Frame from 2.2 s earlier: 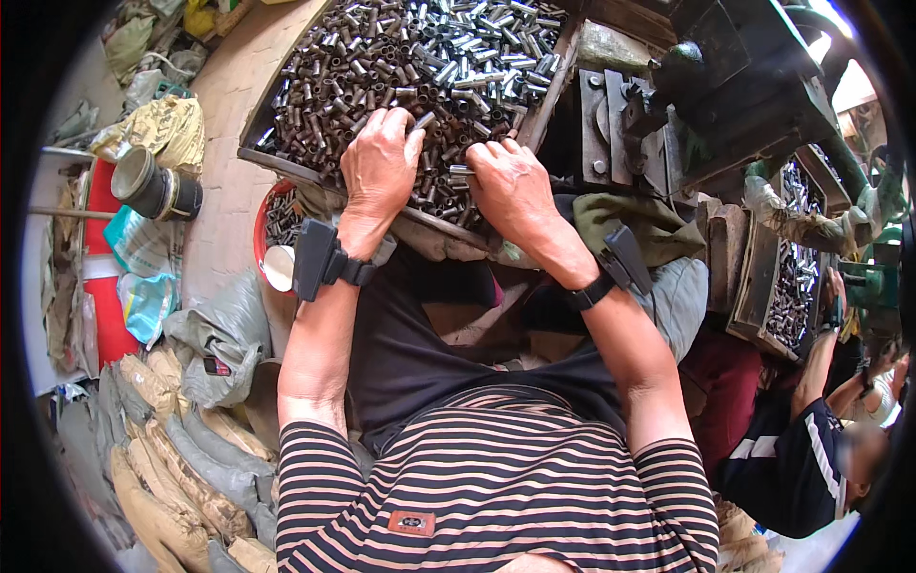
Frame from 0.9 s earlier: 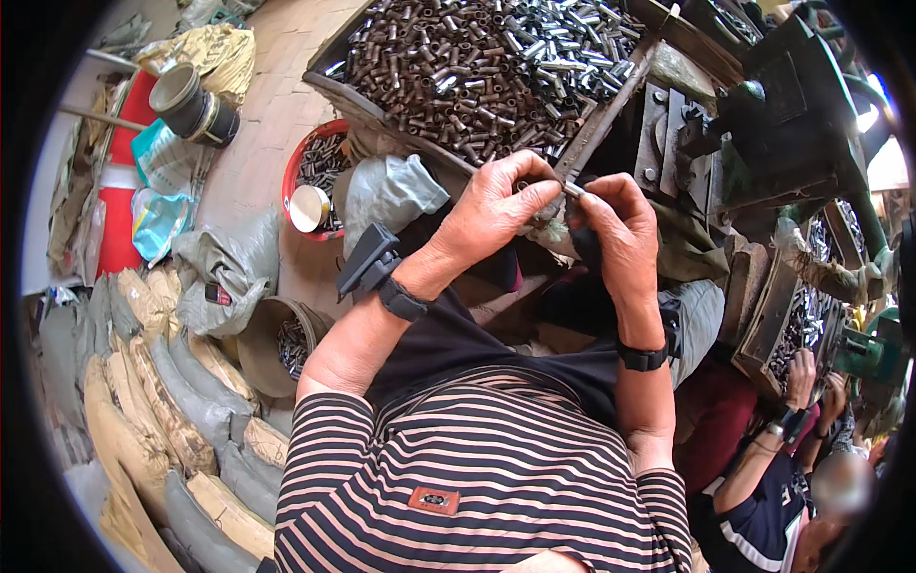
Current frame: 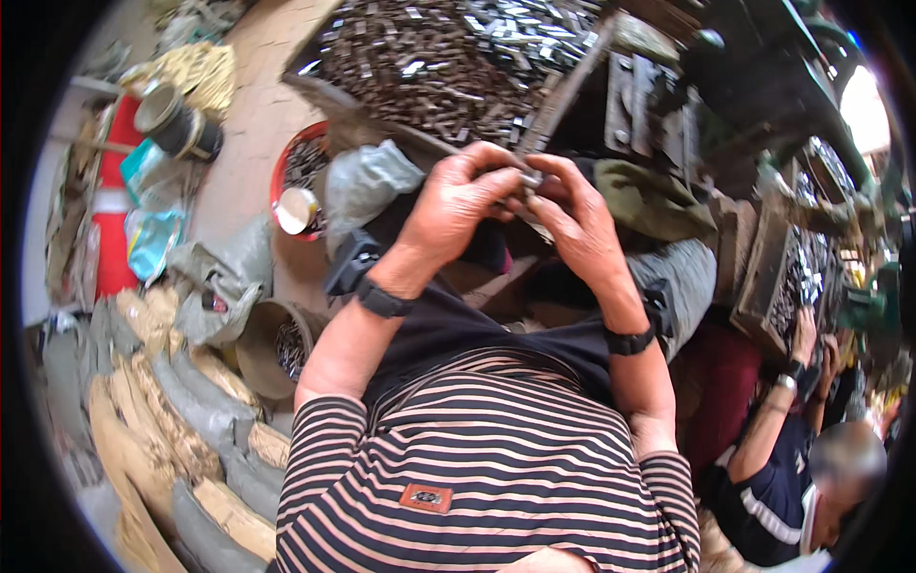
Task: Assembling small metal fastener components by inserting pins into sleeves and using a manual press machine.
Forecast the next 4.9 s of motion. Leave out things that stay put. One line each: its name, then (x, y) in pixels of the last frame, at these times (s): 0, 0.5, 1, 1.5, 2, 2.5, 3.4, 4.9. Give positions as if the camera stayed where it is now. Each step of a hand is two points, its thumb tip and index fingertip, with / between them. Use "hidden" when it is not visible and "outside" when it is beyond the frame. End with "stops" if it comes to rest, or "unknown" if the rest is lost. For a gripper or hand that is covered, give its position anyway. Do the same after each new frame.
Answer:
silver metal pin: (531, 180) (527, 186) (531, 194) (528, 201) (539, 247) (444, 228) hidden hidden
dark metal sleeve: (522, 178) (510, 186) (512, 195) (512, 200) (523, 250) (444, 220) hidden hidden
pale grey cloth: (369, 183) (369, 183) (369, 183) (369, 183) (369, 183) (369, 183) (374, 204) (431, 249)
left hand: (513, 172)/(520, 166) (494, 182)/(500, 175) (500, 193)/(504, 186) (499, 200)/(503, 192) (521, 256)/(532, 240) (435, 207)/(444, 206) (319, 180)/(330, 177) (471, 104)/(471, 90)
right hand: (536, 200)/(532, 175) (547, 185)/(551, 191) (551, 196)/(550, 202) (552, 202)/(550, 209) (550, 232)/(553, 243) (439, 232)/(441, 244) (449, 227)/(441, 216) (523, 138)/(533, 131)

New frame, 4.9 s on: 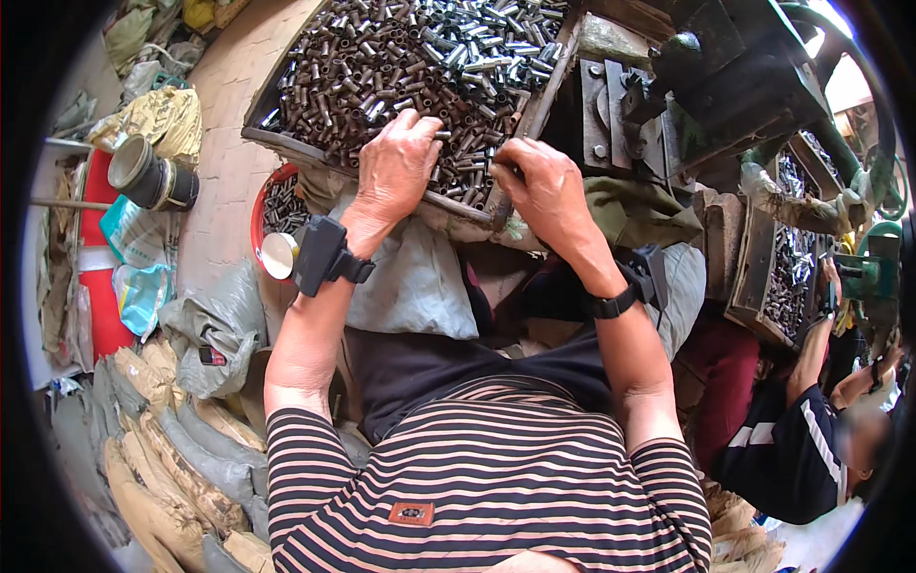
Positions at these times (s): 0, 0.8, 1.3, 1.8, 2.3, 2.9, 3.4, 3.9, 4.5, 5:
silver metal pin: hidden (494, 152) (516, 185) (519, 193) (502, 207) hidden hidden hidden hidden hidden
dark metal sleeve: (441, 135) (448, 149) (494, 183) (502, 187) (491, 200) hidden hidden hidden hidden hidden
dark metal sleeve: hidden hidden hidden hidden hidden hidden (458, 145) (436, 146) (430, 144) (428, 141)
left hand: (438, 142)/(436, 127) (446, 155)/(451, 152) (478, 174)/(483, 171) (488, 171)/(488, 177) (476, 182)/(489, 190) (463, 169)/(456, 157) (454, 145)/(458, 143) (428, 146)/(433, 137) (417, 145)/(420, 140) (419, 143)/(423, 134)
right hand: (496, 172)/(505, 163) (504, 154)/(509, 152) (538, 177)/(530, 185) (537, 188)/(531, 194) (513, 200)/(509, 207) (545, 168)/(548, 171) (504, 162)/(508, 153) (484, 164)/(486, 162) (476, 163)/(478, 163) (458, 170)/(461, 163)

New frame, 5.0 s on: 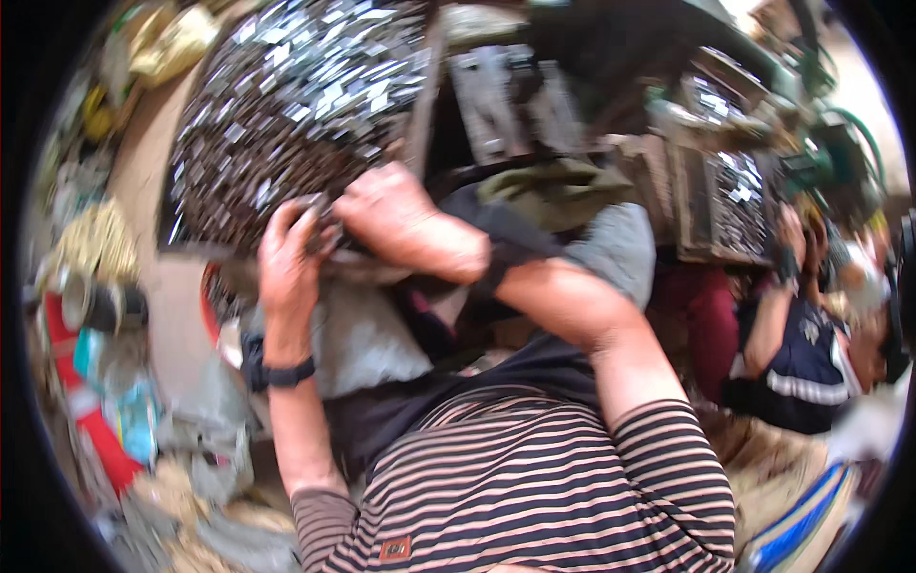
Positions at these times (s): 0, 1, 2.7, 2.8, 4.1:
dark metal sleeve: (318, 206) (311, 212) (484, 236) (485, 236) (472, 111)
silver metal pin: hidden hidden (503, 238) (503, 238) (486, 109)
left hand: (310, 213)/(312, 201) (297, 214)/(298, 203) (475, 235)/(476, 224) (474, 235)/(476, 225) (468, 108)/(464, 108)
right hand: (357, 222)/(358, 214) (336, 229)/(343, 225) (521, 237)/(518, 236) (522, 238)/(519, 236) (750, 145)/(732, 127)

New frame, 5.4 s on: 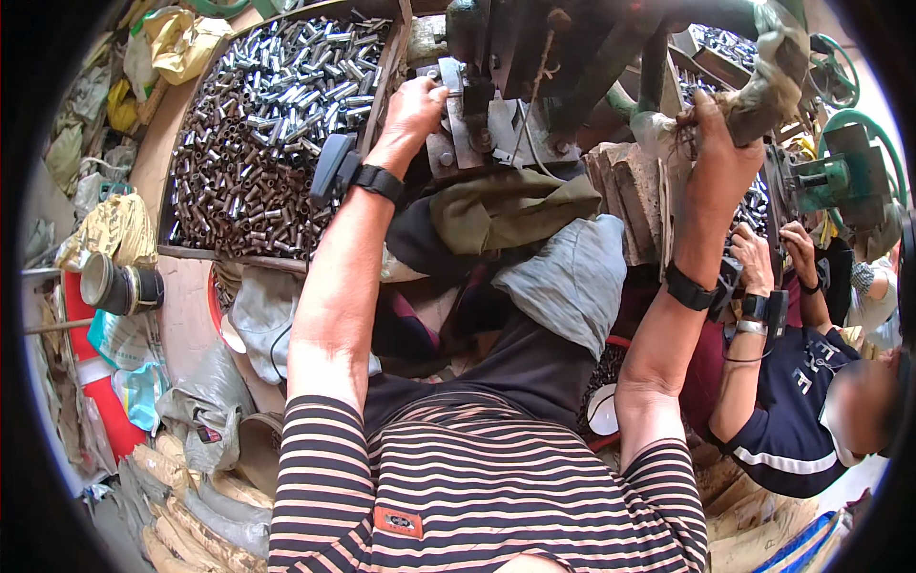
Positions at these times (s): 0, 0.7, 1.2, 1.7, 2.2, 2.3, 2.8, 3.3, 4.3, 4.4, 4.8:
cloth-wrapped press handle: (751, 112) (759, 119) (764, 114) (778, 112) (785, 102) (781, 103) (778, 111) (778, 107) (746, 130) (746, 125) (771, 110)
left hand: (451, 89)/(445, 94) (458, 81)/(456, 86) (461, 82)/(465, 89) (448, 87)/(435, 101) (459, 87)/(458, 92) (464, 90)/(465, 94) (447, 89)/(442, 99) (461, 85)/(463, 95) (314, 145)/(301, 132) (313, 146)/(299, 136) (302, 145)/(295, 131)
right hand: (702, 97)/(706, 102) (711, 99)/(715, 103) (717, 96)/(718, 101) (729, 91)/(733, 95) (736, 81)/(740, 86) (727, 85)/(732, 90) (726, 92)/(727, 96) (727, 87)/(729, 90) (724, 136)/(744, 124) (741, 105)/(736, 99) (798, 116)/(802, 111)

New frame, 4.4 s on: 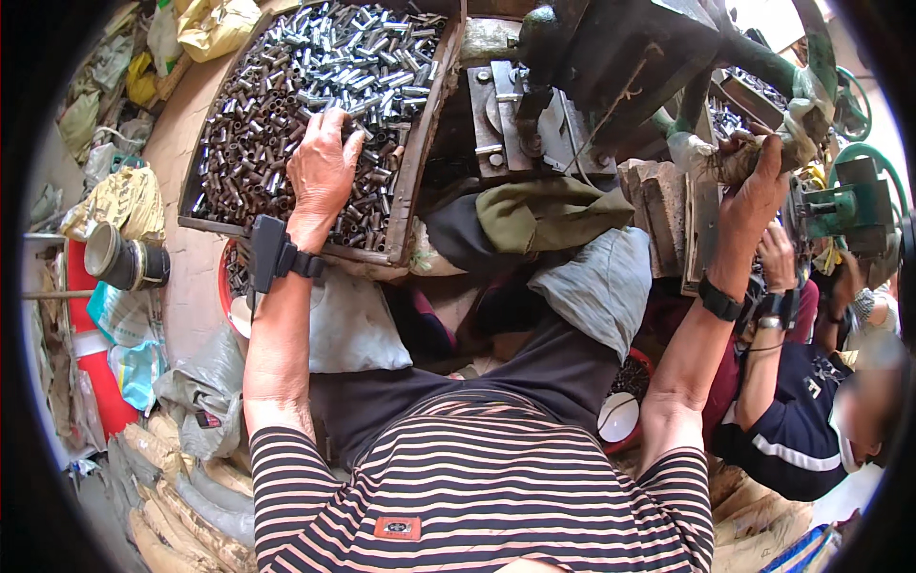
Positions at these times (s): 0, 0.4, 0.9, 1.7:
cloth-wrapped press handle: (773, 152) (798, 142) (751, 157) (751, 157)
dark metal sleeve: hidden hidden (347, 148) (327, 131)
left hand: (359, 132)/(344, 120) (347, 130)/(341, 114) (337, 156)/(338, 133) (323, 138)/(313, 128)
right hand: (772, 135)/(766, 128) (822, 151)/(825, 146) (416, 119)/(425, 109) (396, 175)/(399, 175)

